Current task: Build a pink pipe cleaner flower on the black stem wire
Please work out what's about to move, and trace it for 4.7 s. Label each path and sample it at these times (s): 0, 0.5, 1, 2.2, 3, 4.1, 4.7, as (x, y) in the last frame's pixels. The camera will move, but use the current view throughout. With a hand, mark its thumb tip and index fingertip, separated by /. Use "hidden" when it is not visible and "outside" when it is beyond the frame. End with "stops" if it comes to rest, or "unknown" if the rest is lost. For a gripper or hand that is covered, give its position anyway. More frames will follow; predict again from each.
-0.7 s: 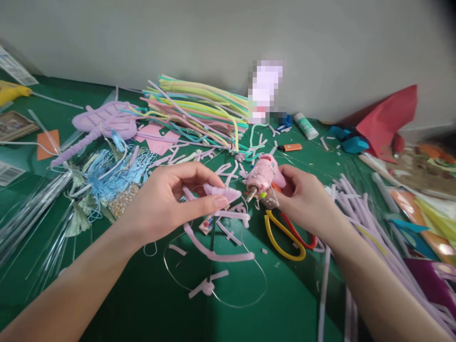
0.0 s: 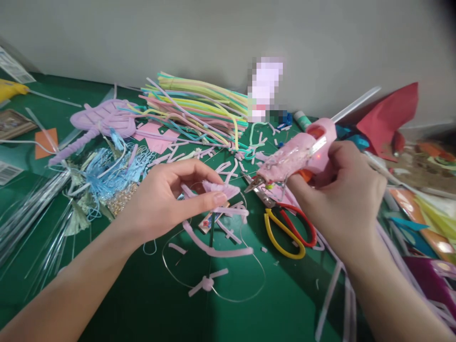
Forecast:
pink hot glue gun: (299, 154) (297, 153) (297, 153) (298, 153) (295, 156) (306, 165) (306, 165)
pink pipe cleaner craft with black stem and wire loops: (213, 227) (213, 227) (213, 227) (213, 228) (212, 226) (218, 226) (227, 233)
left hand: (228, 196)/(220, 191) (228, 195)/(222, 191) (228, 196)/(221, 192) (226, 197)/(222, 193) (225, 195)/(218, 191) (215, 205)/(229, 188) (232, 206)/(238, 195)
right hand: (293, 173)/(316, 167) (291, 172)/(317, 169) (292, 171)/(318, 168) (291, 172)/(325, 175) (292, 172)/(322, 172) (253, 212)/(251, 216) (270, 203)/(264, 214)

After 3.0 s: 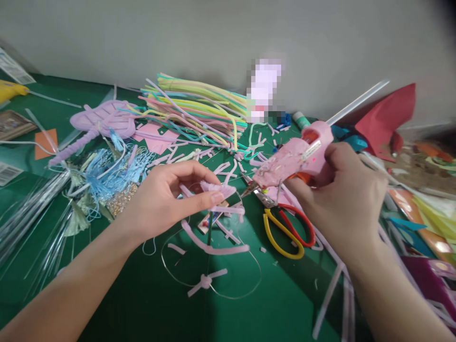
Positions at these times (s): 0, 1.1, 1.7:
pink hot glue gun: (294, 157) (304, 166) (304, 166)
pink pipe cleaner craft with black stem and wire loops: (211, 226) (217, 226) (226, 233)
left hand: (224, 196)/(217, 192) (214, 205)/(228, 189) (231, 207)/(237, 195)
right hand: (291, 173)/(320, 173) (251, 212)/(250, 216) (269, 203)/(262, 214)

